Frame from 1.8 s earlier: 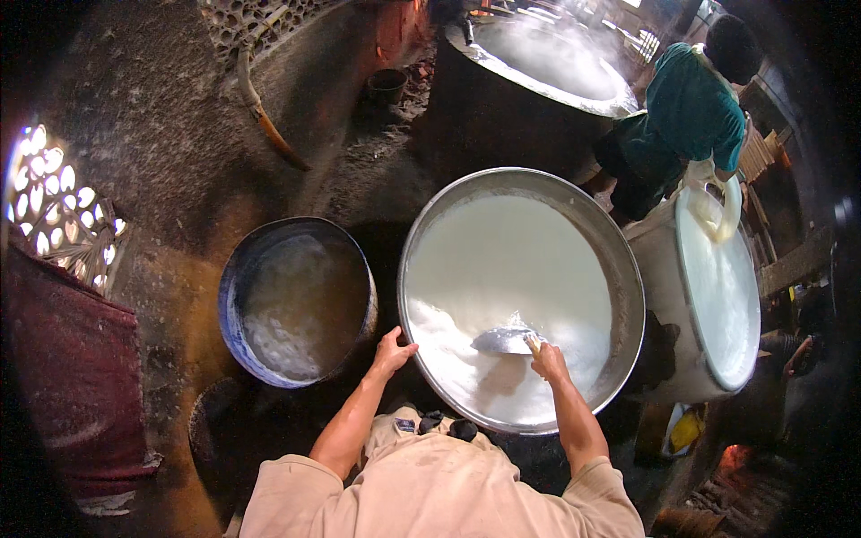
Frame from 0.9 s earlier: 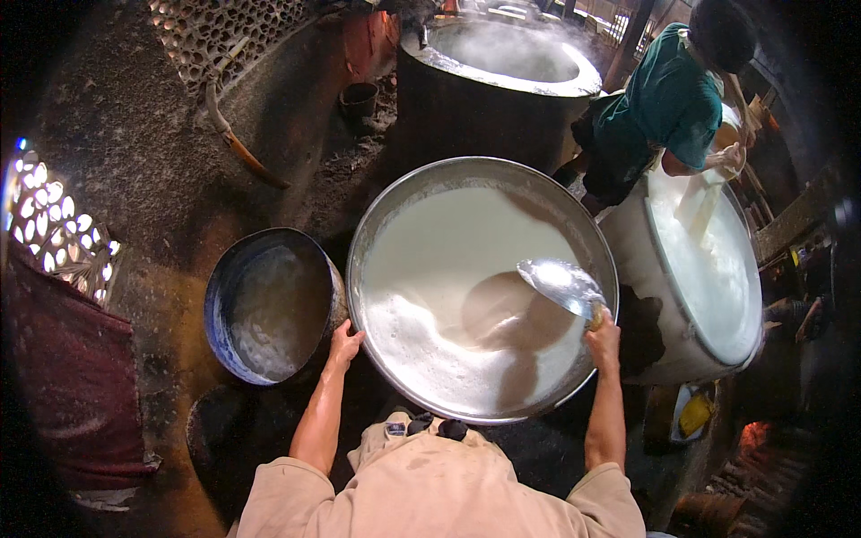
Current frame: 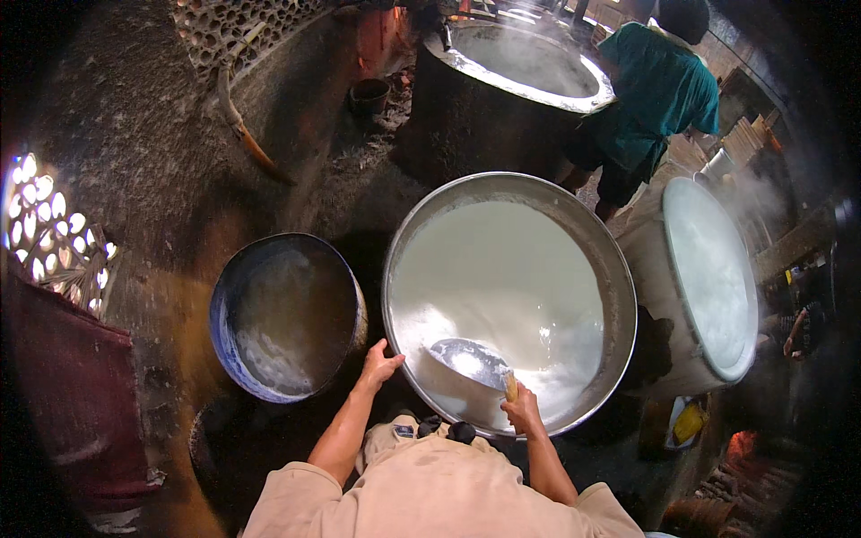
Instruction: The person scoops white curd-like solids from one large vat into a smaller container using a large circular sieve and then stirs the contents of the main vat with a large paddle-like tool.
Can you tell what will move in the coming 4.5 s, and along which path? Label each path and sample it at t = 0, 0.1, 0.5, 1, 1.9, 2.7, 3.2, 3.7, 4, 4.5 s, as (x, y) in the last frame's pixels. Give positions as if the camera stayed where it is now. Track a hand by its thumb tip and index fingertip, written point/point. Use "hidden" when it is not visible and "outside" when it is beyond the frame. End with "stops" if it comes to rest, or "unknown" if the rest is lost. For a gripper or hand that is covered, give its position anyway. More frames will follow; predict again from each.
round metal scoop with wooden handle: (474, 363) (470, 364) (455, 280) (479, 337) (591, 321) (486, 361) (460, 325) (467, 319) (505, 358) (561, 387)
right hand: (506, 402)/(511, 389) (507, 403)/(510, 386) (511, 316)/(510, 293) (520, 356)/(521, 348) (623, 362)/(626, 339) (517, 396)/(521, 384) (526, 363)/(523, 339) (510, 337)/(512, 328) (533, 376)/(534, 361) (607, 408)/(605, 387)

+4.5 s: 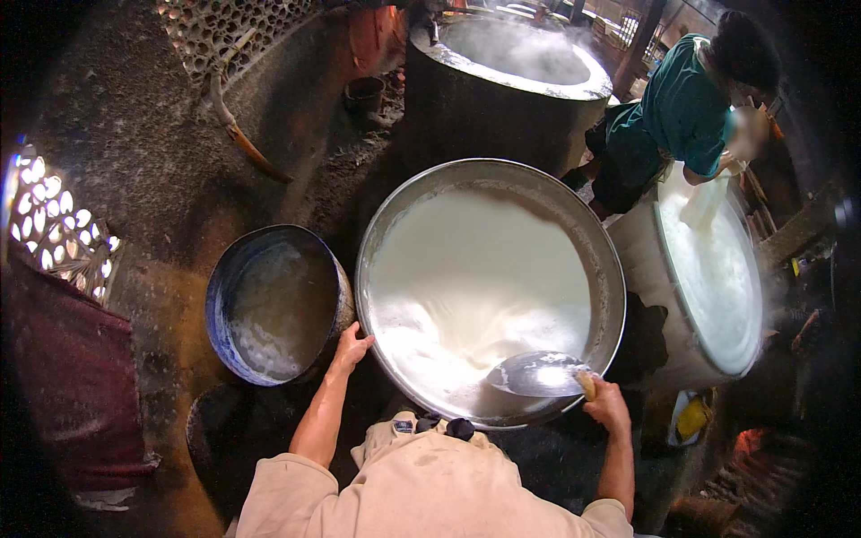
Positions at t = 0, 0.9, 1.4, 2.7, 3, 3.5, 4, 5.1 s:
round metal scoop with wooden handle: (541, 375) (486, 336) (453, 370) (304, 280) (310, 326) (280, 328) (352, 293) (461, 317)
left hand: (372, 338)/(360, 324) (374, 340)/(364, 324) (375, 344)/(363, 327) (250, 445)/(252, 445) (252, 458)/(254, 459) (254, 454)/(254, 452) (266, 382)/(265, 375) (338, 348)/(338, 337)
right hand: (589, 399)/(588, 376) (515, 371)/(520, 364) (489, 412)/(497, 392) (340, 283)/(348, 289) (330, 365)/(333, 369) (310, 366)/(313, 368) (401, 351)/(409, 350) (436, 374)/(440, 377)

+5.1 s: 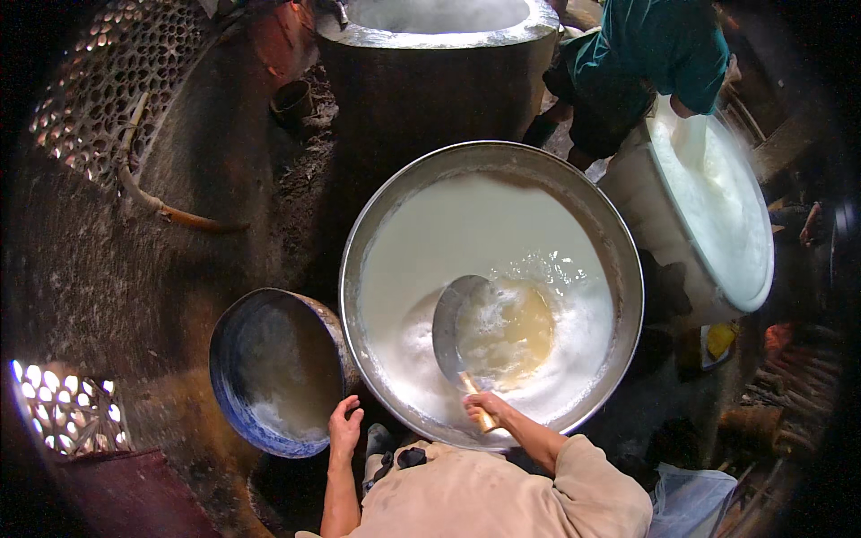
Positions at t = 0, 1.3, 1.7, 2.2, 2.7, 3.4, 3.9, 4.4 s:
round metal scoop with wooden handle: (474, 332) (318, 377) (294, 376) (434, 331) (518, 327) (390, 343) (279, 322) (320, 382)
left hand: (359, 411)/(355, 399) (306, 519)/(306, 515) (292, 489)/(290, 483) (353, 421)/(348, 408) (391, 413)/(384, 406) (344, 437)/(338, 427) (298, 504)/(298, 500) (314, 531)/(312, 527)
right hand: (465, 399)/(470, 401) (354, 405)/(358, 407) (348, 415)/(351, 412) (507, 387)/(511, 385) (534, 393)/(539, 392) (410, 425)/(417, 427) (321, 323)/(329, 323) (356, 410)/(359, 412)

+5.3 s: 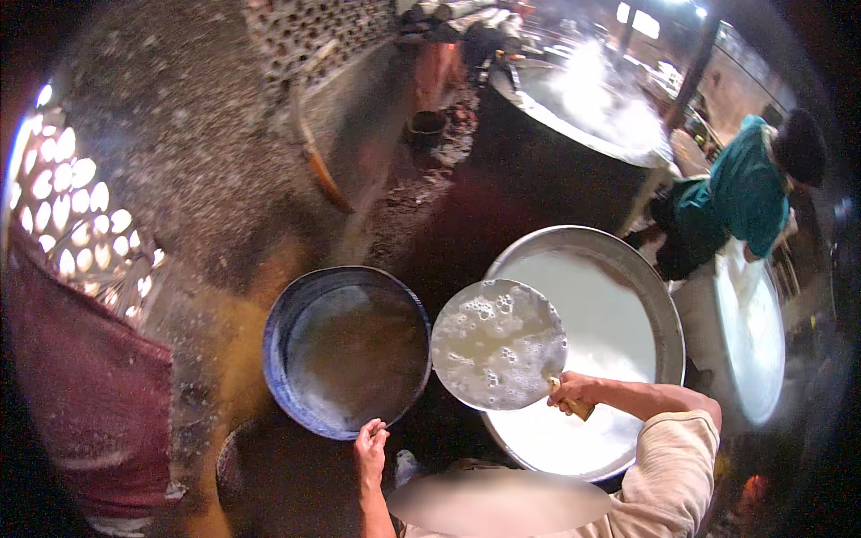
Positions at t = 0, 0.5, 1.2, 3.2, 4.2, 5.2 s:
round metal scoop with wooden handle: (498, 346) (569, 365) (585, 381) (580, 412) (599, 376) (534, 338)
left hand: (383, 431)/(378, 421) (451, 413)/(444, 402) (461, 411)/(450, 406) (472, 395)/(460, 391) (465, 392)/(451, 386) (477, 401)/(466, 392)
right hand: (549, 402)/(554, 402) (579, 422)/(583, 422) (588, 431)/(590, 431) (610, 430)/(612, 422) (623, 406)/(625, 400) (586, 372)/(589, 346)

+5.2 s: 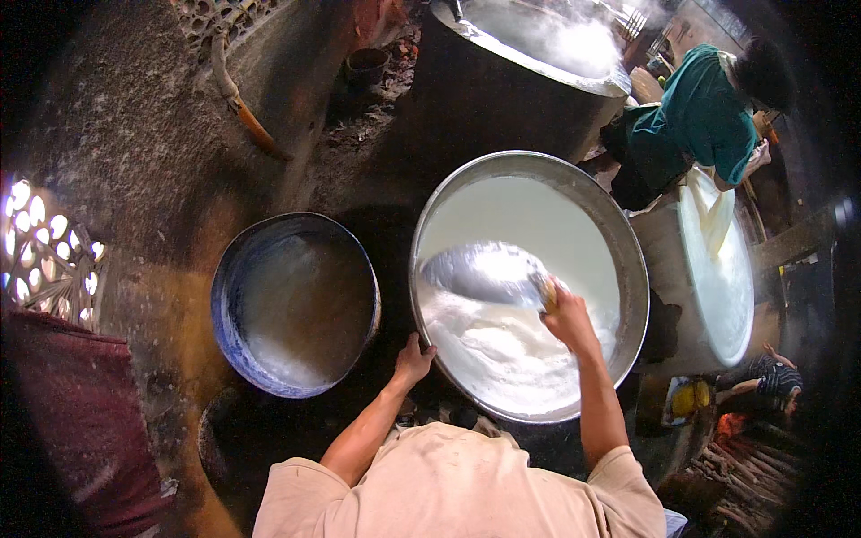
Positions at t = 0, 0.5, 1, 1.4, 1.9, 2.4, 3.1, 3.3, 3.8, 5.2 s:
round metal scoop with wooden handle: (486, 274) (495, 308) (560, 358) (613, 326) (557, 318) (497, 344) (482, 279) (494, 308) (552, 358) (506, 339)
left hand: (433, 346)/(420, 337) (434, 345)/(419, 335) (422, 341)/(403, 329) (414, 338)/(397, 329) (417, 339)/(399, 329) (429, 344)/(418, 336) (435, 344)/(423, 338) (433, 344)/(421, 338) (425, 339)/(415, 331) (427, 342)/(415, 335)
right hand: (548, 310)/(548, 282) (537, 329)/(538, 317) (591, 377)/(591, 366) (652, 357)/(652, 336) (585, 348)/(586, 342) (531, 382)/(534, 372) (531, 302)/(530, 289) (538, 325)/(538, 317) (587, 377)/(587, 366) (539, 376)/(540, 361)

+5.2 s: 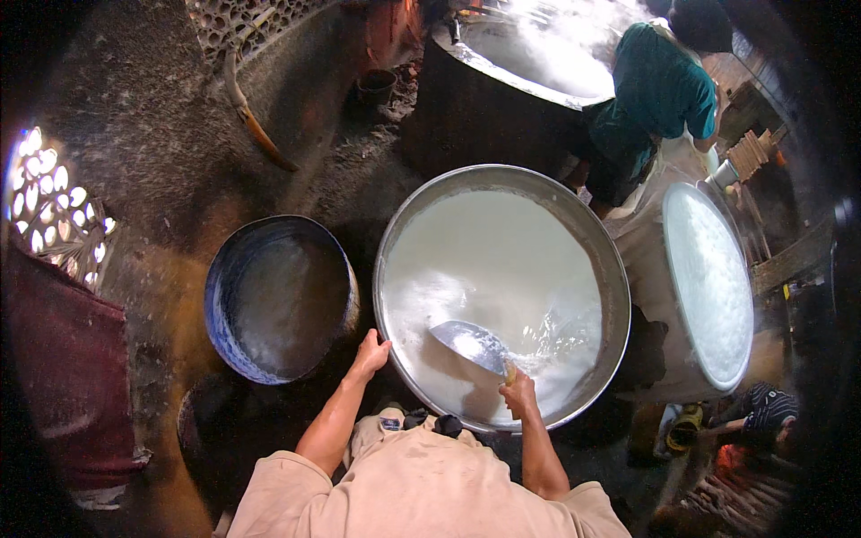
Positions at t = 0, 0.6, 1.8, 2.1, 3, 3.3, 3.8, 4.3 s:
round metal scoop with wooden handle: (472, 347) (445, 269) (563, 372) (587, 308) (457, 353) (453, 319) (456, 304) (511, 368)
right hand: (504, 387)/(507, 372) (497, 307)/(499, 279) (615, 397)/(611, 373) (616, 349)/(619, 331) (494, 398)/(498, 384) (511, 365)/(511, 338) (499, 325)/(504, 319) (545, 391)/(549, 382)

